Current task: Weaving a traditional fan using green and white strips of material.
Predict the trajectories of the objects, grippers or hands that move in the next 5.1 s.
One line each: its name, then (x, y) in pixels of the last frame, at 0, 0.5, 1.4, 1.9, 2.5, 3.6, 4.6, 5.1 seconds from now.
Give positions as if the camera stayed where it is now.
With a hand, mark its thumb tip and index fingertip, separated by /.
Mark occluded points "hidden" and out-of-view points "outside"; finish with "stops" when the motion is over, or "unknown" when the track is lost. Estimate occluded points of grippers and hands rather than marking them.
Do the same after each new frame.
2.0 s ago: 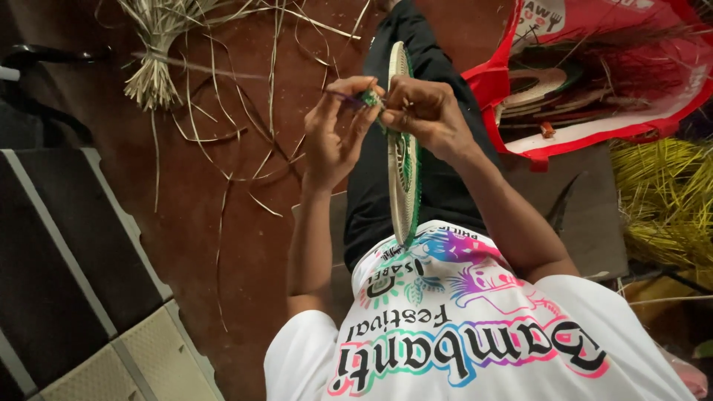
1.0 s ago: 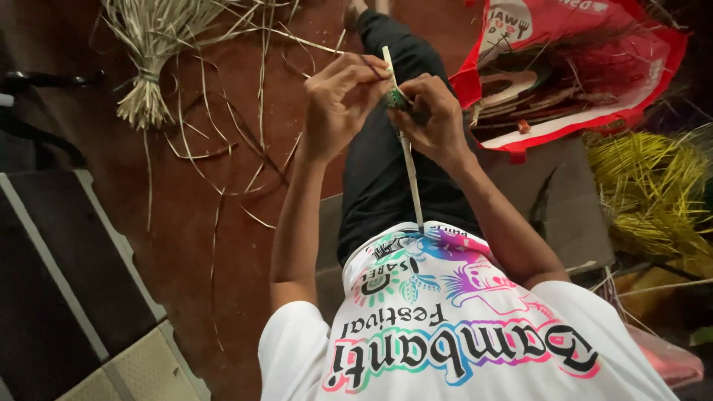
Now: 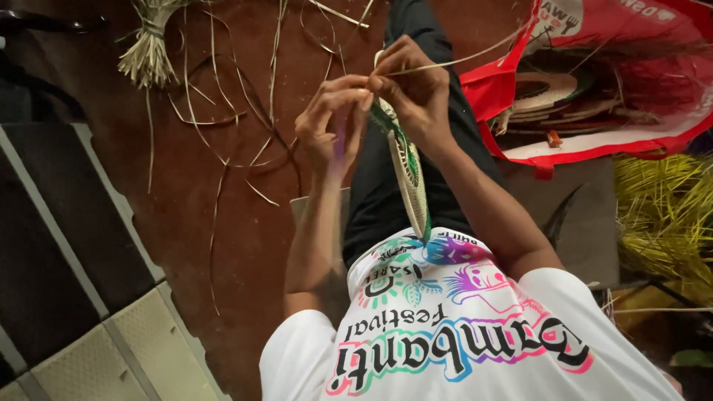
left hand: (373, 99)/(367, 97) (383, 105)/(364, 78) (374, 96)/(375, 96) (363, 96)/(357, 86) (359, 89)/(356, 81) (350, 87)/(348, 83) (363, 98)/(358, 97) (342, 95)/(340, 90)
right hand: (367, 84)/(377, 81) (400, 47)/(400, 44) (332, 64)/(344, 59) (372, 123)/(374, 95) (382, 102)/(374, 99) (376, 87)/(359, 82) (333, 59)/(332, 50) (370, 117)/(348, 108)

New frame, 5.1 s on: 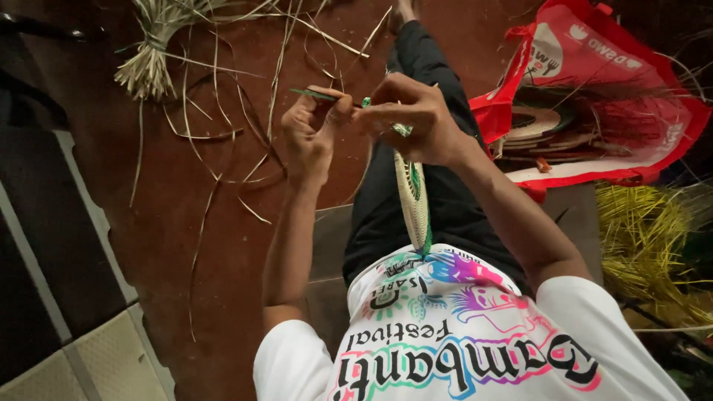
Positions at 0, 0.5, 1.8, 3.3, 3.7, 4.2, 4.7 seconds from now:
left hand: (350, 105)/(348, 100) (352, 102)/(345, 102) (352, 109)/(349, 111) (333, 101)/(333, 97) (343, 102)/(339, 99) (345, 102)/(342, 99) (359, 106)/(355, 99)
right hand: (375, 128)/(356, 117) (349, 54)/(353, 52) (346, 81)/(342, 77) (360, 107)/(340, 108) (333, 48)/(343, 49) (348, 91)/(343, 84) (355, 46)/(351, 41)

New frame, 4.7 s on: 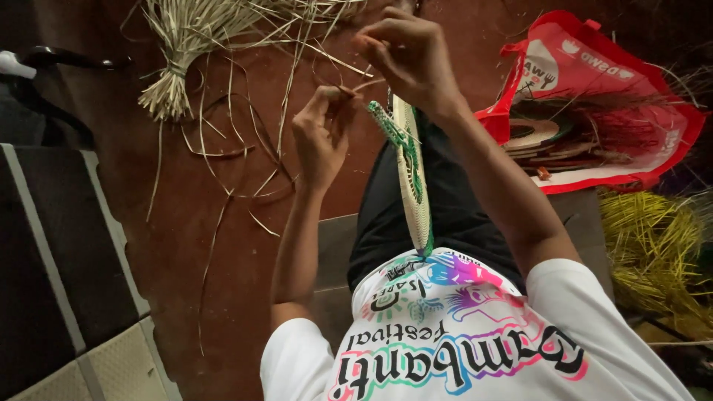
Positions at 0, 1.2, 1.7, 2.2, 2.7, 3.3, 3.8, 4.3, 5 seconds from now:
green and white woven fan: (411, 169) (418, 164) (421, 164) (422, 162) (423, 164) (425, 166) (425, 164) (429, 166) (435, 166)
left hand: (362, 103)/(359, 97) (383, 99)/(382, 93) (384, 108)/(391, 93) (387, 110)/(390, 95) (389, 111)/(396, 95) (396, 108)/(395, 102) (389, 106)/(392, 98) (394, 106)/(397, 97) (401, 111)/(407, 94)
right hand: (358, 46)/(354, 43) (436, 27)/(429, 13) (400, 76)/(381, 60) (413, 94)/(383, 72) (404, 82)/(388, 86) (413, 73)/(403, 82) (414, 66)/(412, 74) (418, 84)/(415, 80) (410, 97)/(408, 90)

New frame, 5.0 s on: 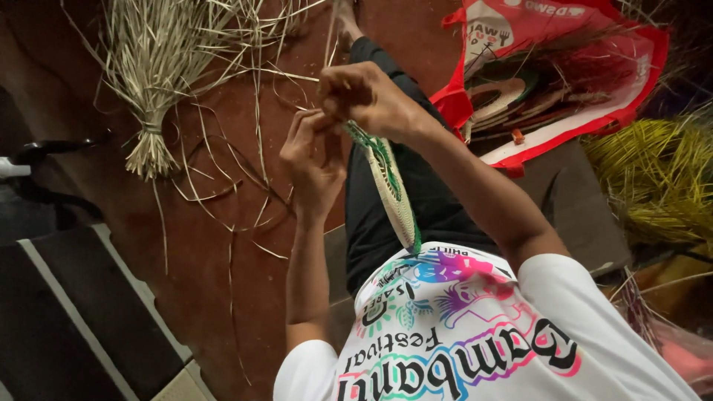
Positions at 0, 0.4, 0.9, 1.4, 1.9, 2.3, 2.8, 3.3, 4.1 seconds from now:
green and white woven fan: (388, 175) (388, 181) (381, 168) (377, 170) (383, 192) (382, 183) (377, 187) stops
left hand: (339, 131)/(337, 115) (344, 131)/(340, 121) (320, 110)/(321, 108) (306, 121)/(300, 120) (304, 125)/(305, 122) (309, 126)/(305, 124) (306, 134)/(303, 127) (295, 128)/(292, 122) (296, 131)/(295, 121)
right hand: (343, 115)/(335, 112) (340, 123)/(333, 119) (394, 79)/(389, 68) (476, 57)/(472, 40) (314, 137)/(300, 139) (294, 112)/(289, 108) (271, 95)/(268, 92) (328, 127)/(312, 117) (274, 98)/(253, 82)

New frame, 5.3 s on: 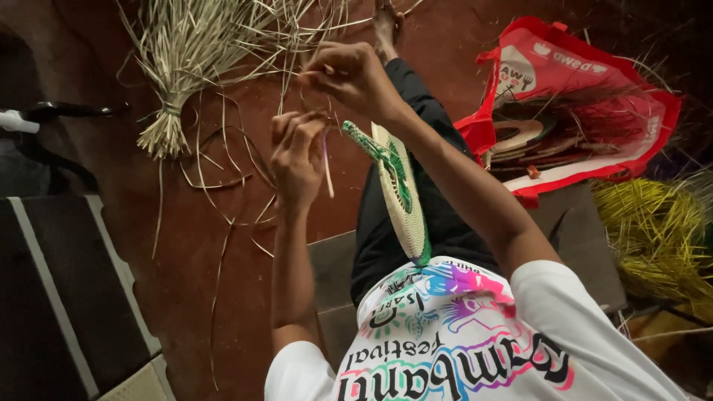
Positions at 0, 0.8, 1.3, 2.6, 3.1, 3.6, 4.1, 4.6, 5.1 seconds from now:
green and white woven fan: (400, 184) (395, 183) (396, 189) (397, 183) (400, 184) (398, 176) (397, 178) (399, 180) (399, 91)
left hand: (330, 125)/(324, 123) (322, 126)/(318, 127) (309, 123)/(303, 115) (315, 125)/(313, 124) (307, 120)/(294, 140) (317, 141)/(311, 109) (314, 125)/(299, 133) (338, 134)/(329, 150) (370, 174)/(367, 187)
right hand: (302, 84)/(305, 83) (300, 90)/(299, 86) (324, 135)/(313, 132) (285, 79)/(287, 78) (312, 128)/(308, 126) (315, 137)/(308, 136) (325, 119)/(316, 125) (340, 152)/(347, 133) (382, 121)/(360, 121)

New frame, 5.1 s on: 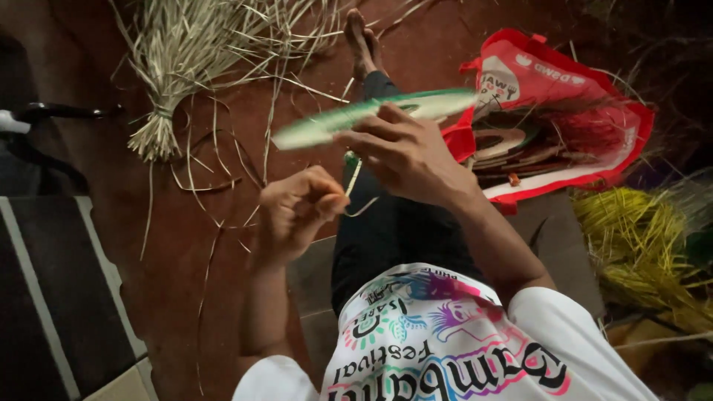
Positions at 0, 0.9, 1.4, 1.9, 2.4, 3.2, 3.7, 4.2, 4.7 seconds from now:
green and white woven fan: (373, 116) (381, 148) (383, 186) (403, 187) (426, 182) (432, 185) (424, 177) (411, 178) (406, 180)
dark-bladed knife: (534, 242) (534, 242) (534, 242) (534, 242) hidden hidden (527, 266) (548, 268) (474, 192)
left hand: (344, 197)/(343, 208) (362, 191)/(364, 187) (383, 183)/(383, 185) (433, 169)/(427, 154) (480, 177)/(481, 154) (450, 174)/(444, 158) (427, 133)/(438, 112) (393, 134)/(395, 125) (396, 156)/(403, 159)
right hand: (358, 144)/(336, 144) (382, 165)/(366, 157) (386, 175)/(370, 167) (433, 183)/(423, 171) (484, 181)/(484, 147) (485, 180)/(508, 136) (514, 284)/(538, 268) (550, 272)/(545, 261) (479, 189)/(466, 192)

